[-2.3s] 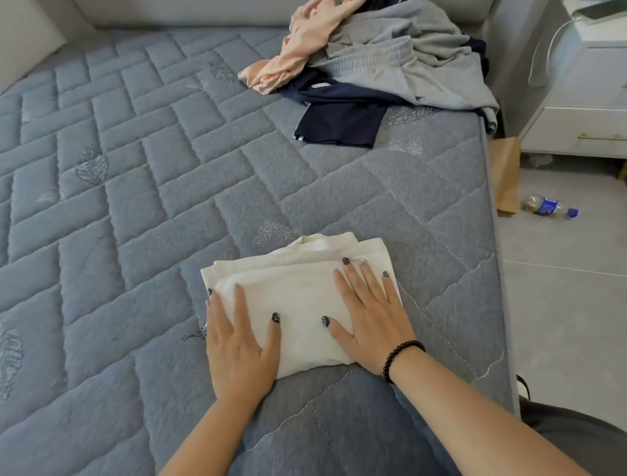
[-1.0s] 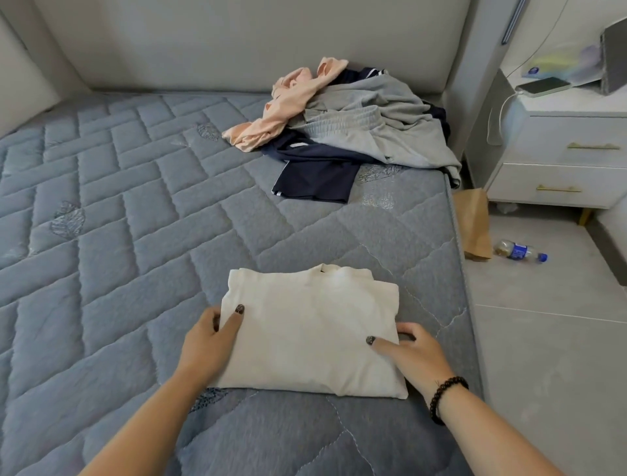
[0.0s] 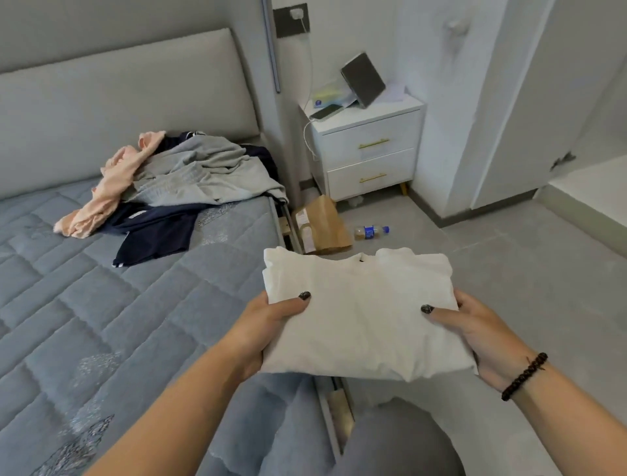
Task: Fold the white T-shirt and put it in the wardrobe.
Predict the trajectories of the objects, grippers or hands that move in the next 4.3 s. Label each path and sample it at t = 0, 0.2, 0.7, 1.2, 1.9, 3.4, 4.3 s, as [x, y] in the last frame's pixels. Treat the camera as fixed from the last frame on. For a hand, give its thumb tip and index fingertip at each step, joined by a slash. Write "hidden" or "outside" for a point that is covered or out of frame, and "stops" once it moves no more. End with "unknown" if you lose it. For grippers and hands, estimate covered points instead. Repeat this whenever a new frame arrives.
white T-shirt: [361, 314] [431, 278] outside hidden hidden outside outside
left hand: [309, 299]/[307, 292] [377, 262]/[372, 261] [610, 97]/[592, 108] outside unknown
right hand: [419, 314]/[415, 293] [478, 282]/[475, 265] outside unknown

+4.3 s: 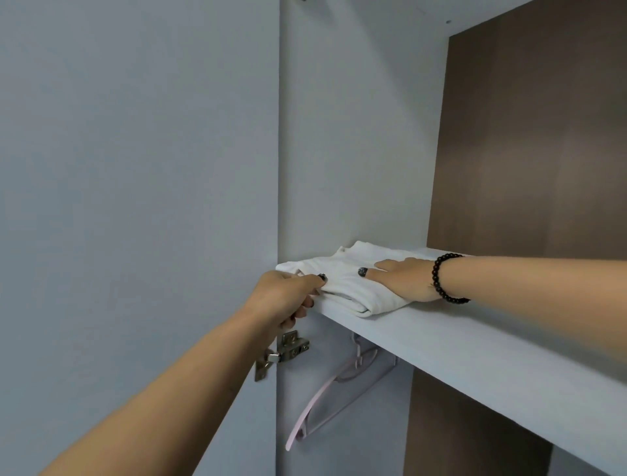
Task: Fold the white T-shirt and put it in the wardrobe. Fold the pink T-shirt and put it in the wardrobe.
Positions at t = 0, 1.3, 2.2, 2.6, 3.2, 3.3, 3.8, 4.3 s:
white T-shirt: [355, 278] [140, 468] stops

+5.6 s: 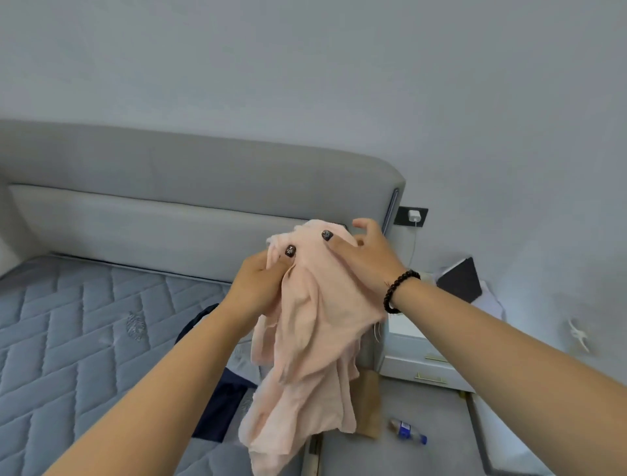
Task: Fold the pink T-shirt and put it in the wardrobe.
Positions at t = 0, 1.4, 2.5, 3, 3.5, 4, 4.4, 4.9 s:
pink T-shirt with dog print: [306, 339] outside outside outside outside hidden outside outside
left hand: [291, 250]/[294, 275] outside unknown

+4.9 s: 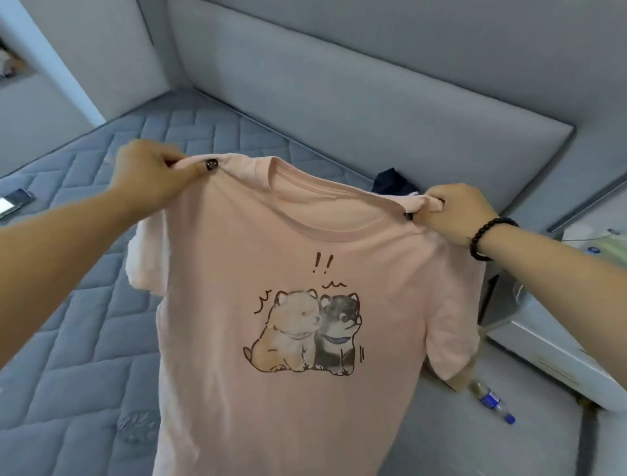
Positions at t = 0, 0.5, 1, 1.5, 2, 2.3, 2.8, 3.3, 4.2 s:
pink T-shirt with dog print: [299, 353] [314, 319] [310, 337] [306, 358] [288, 379] [266, 389] [210, 453] [207, 458] [259, 394]
left hand: [210, 159]/[187, 182] [265, 279]/[253, 258] [230, 404]/[224, 380] [226, 411]/[223, 381] [224, 416]/[205, 390] [192, 430]/[188, 418] [93, 464]/[85, 451] outside/[173, 443] [292, 364]/[296, 333]
right hand: [413, 213]/[423, 219] [347, 277]/[354, 257] [356, 365]/[382, 348] [368, 418]/[363, 415] [391, 468]/[386, 463] outside outside outside [333, 392]/[343, 388]

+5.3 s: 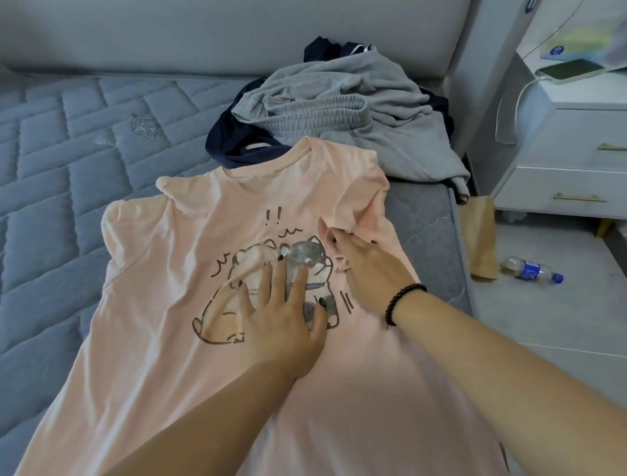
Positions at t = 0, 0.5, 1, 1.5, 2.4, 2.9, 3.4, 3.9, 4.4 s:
pink T-shirt with dog print: [274, 363] [281, 345] [259, 352] [261, 345] [267, 348] [275, 343] [288, 313] [276, 317] [281, 335]
left hand: [317, 303]/[302, 261] [234, 274]/[228, 244] [120, 218]/[121, 227] [46, 221]/[8, 231] [139, 290]/[149, 303] [166, 224]/[159, 205] [191, 193]/[197, 194] [206, 192]/[194, 180] [200, 231]/[190, 229]
right hand: [357, 267]/[328, 220] [343, 274]/[343, 245] [333, 275]/[334, 247] [334, 275]/[334, 248] [335, 275]/[334, 248] [333, 272]/[323, 254] [339, 164]/[331, 164] [324, 174]/[321, 164] [328, 209]/[333, 212]

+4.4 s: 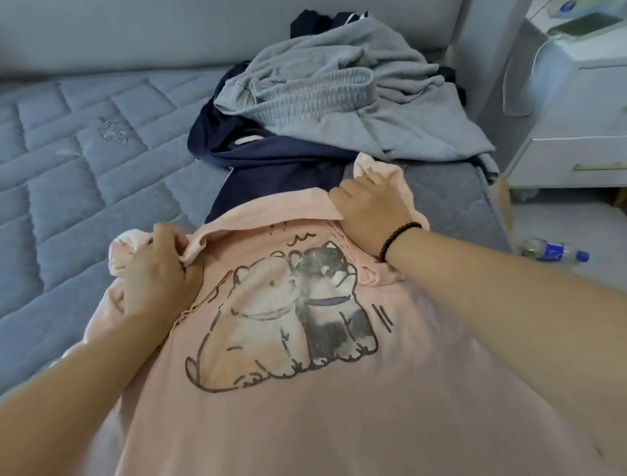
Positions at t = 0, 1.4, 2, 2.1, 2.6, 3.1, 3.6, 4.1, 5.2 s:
pink T-shirt with dog print: [304, 363] outside outside outside outside outside outside outside outside
right hand: [343, 204]/[350, 207] outside outside outside outside outside outside outside unknown

